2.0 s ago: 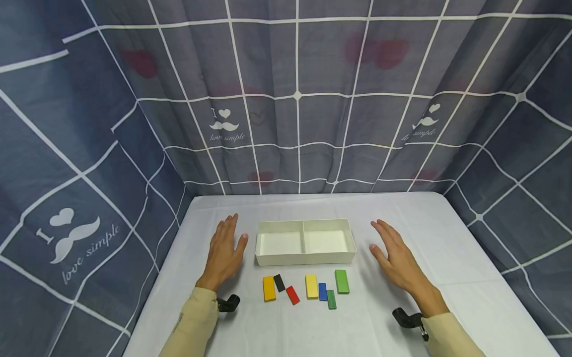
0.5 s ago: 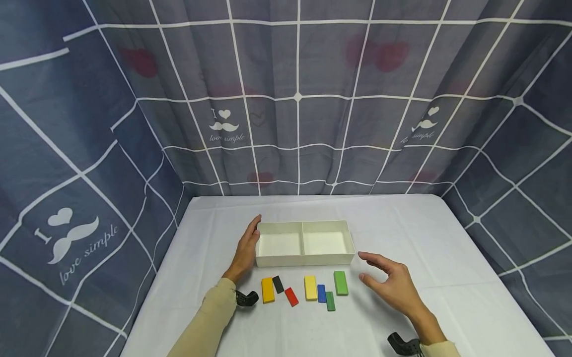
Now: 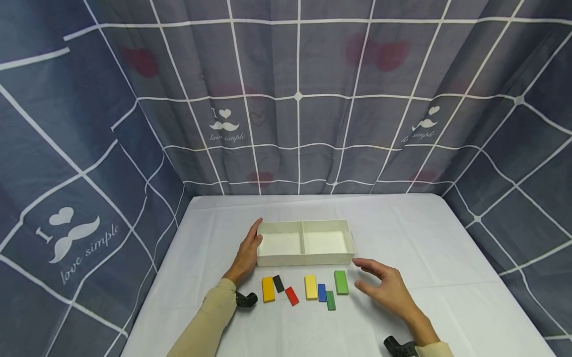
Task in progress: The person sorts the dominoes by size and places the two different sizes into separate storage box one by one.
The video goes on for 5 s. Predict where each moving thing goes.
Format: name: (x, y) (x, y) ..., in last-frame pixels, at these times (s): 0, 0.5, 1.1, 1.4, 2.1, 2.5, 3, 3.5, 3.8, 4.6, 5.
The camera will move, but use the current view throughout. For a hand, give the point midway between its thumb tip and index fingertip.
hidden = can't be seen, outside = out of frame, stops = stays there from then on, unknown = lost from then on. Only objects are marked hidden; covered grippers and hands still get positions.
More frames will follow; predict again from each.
large light green domino: (341, 283) (341, 283) (341, 283) (341, 283) (340, 283) (341, 283) (340, 283) (343, 279) (343, 274) (339, 247) (325, 239)
right hand: (354, 275) (349, 280) (345, 284) (345, 285) (342, 286) (342, 286) (341, 285) (344, 282) (345, 276) (342, 250) (327, 241)

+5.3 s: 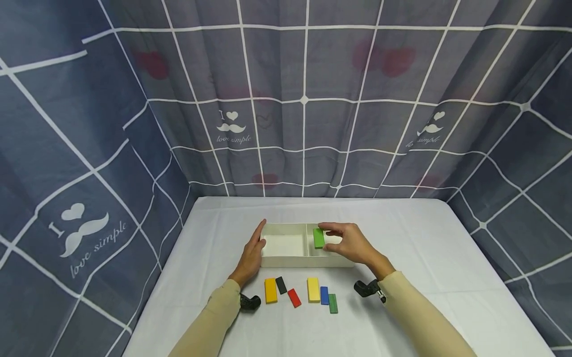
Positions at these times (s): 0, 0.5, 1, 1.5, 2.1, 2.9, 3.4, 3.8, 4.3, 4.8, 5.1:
right hand: (320, 240) (312, 242) (310, 244) (309, 245) (312, 240) (319, 245) (322, 254) (324, 264) (323, 274) (320, 286) (318, 290)

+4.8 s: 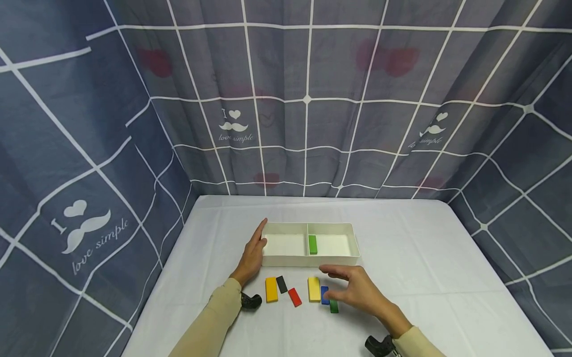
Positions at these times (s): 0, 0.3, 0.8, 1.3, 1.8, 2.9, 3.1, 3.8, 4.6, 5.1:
large yellow domino: (315, 289) (315, 289) (315, 288) (314, 289) (314, 288) (320, 262) (321, 253) (322, 239) (322, 242) (321, 245)
right hand: (321, 286) (319, 289) (315, 292) (314, 293) (314, 293) (321, 266) (322, 257) (323, 241) (320, 242) (319, 245)

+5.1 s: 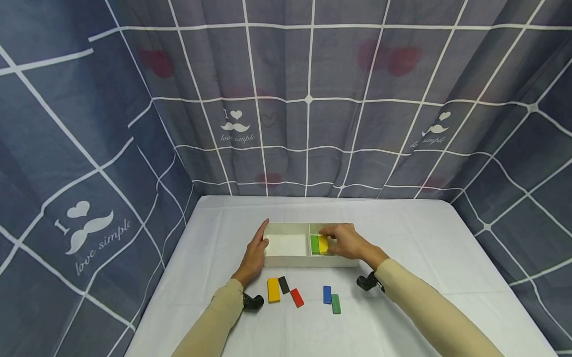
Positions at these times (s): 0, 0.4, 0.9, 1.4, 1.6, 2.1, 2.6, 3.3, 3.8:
right hand: (321, 245) (321, 246) (321, 243) (321, 240) (320, 243) (305, 262) (286, 282) (274, 292) (272, 288)

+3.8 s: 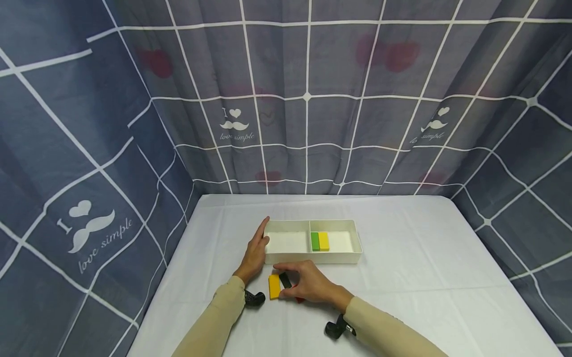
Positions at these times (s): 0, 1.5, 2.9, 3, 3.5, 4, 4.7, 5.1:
large orange domino: (274, 287) (278, 278) (324, 238) (329, 237) (336, 237) (335, 239) stops
right hand: (273, 285) (277, 281) (326, 241) (330, 240) (337, 238) (333, 240) stops

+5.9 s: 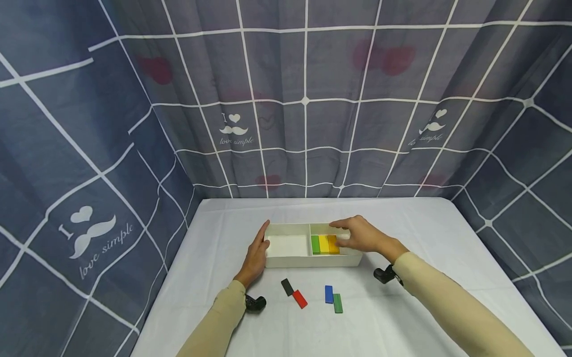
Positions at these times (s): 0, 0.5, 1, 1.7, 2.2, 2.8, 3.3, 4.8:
left hand: (265, 232) (265, 232) (260, 227) (268, 220) (280, 234) (284, 264) (285, 281) (286, 288)
right hand: (332, 236) (343, 216) (350, 217) (354, 227) stops

